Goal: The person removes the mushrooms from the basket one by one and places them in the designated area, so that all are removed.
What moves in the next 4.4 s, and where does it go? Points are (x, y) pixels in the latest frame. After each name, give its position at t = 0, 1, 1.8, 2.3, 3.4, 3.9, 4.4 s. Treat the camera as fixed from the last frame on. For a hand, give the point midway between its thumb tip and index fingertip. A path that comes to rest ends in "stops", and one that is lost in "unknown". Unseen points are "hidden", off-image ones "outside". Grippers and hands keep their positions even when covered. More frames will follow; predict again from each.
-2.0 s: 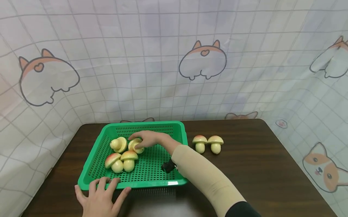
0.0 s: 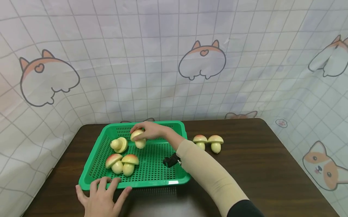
yellow toy mushroom with reddish cap: (139, 139) (157, 130) (173, 131) (186, 135) (206, 140) (213, 139) (222, 139)
right hand: (133, 135) (151, 127) (167, 128) (180, 131) (200, 135) (208, 133) (216, 133)

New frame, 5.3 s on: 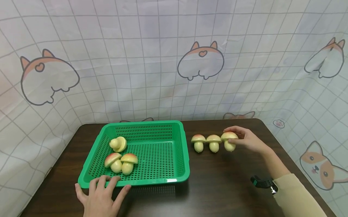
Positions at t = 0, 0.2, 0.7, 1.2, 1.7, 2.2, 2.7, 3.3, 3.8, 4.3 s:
right hand: (224, 135) (226, 135) (225, 137) (224, 137) (224, 138) (228, 136) (228, 127) (215, 121) (195, 121) (172, 123)

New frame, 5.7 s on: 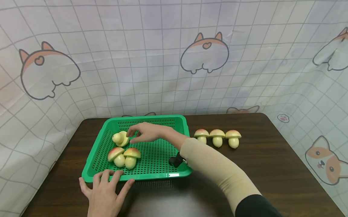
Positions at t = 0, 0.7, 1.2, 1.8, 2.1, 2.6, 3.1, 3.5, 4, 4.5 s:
yellow toy mushroom with reddish cap: (132, 157) (132, 157) (131, 158) (135, 156) (134, 154) (133, 154) (132, 149) (137, 143) (141, 137) (149, 133)
right hand: (131, 139) (126, 150) (128, 153) (130, 152) (130, 150) (128, 150) (128, 146) (132, 140) (136, 134) (144, 130)

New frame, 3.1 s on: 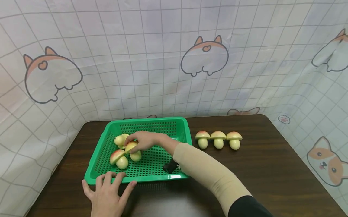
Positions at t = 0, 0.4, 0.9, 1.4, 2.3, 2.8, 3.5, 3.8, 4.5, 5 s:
yellow toy mushroom with reddish cap: (134, 151) (138, 145) (143, 139) (151, 135) (174, 132) (187, 133) (202, 136) (206, 137) (210, 149) (210, 155)
right hand: (130, 148) (134, 142) (138, 136) (146, 132) (168, 128) (181, 129) (197, 131) (201, 133) (205, 143) (205, 150)

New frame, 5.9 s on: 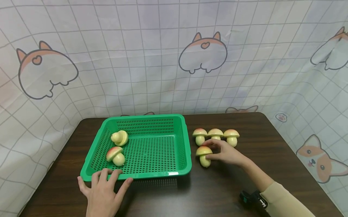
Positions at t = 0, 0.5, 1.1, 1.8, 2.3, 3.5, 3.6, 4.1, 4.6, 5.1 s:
right hand: (202, 149) (201, 148) (203, 146) (205, 135) (190, 125) (147, 135) (145, 136) (131, 142) (124, 145) (118, 153)

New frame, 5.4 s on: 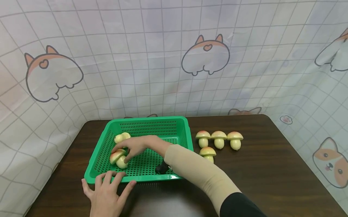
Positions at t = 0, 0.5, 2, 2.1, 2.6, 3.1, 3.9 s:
yellow toy mushroom with reddish cap: (120, 159) (123, 159) (123, 153) (123, 151) (127, 142) (135, 132) (160, 127)
right hand: (120, 156) (122, 155) (120, 150) (120, 148) (124, 139) (132, 130) (155, 124)

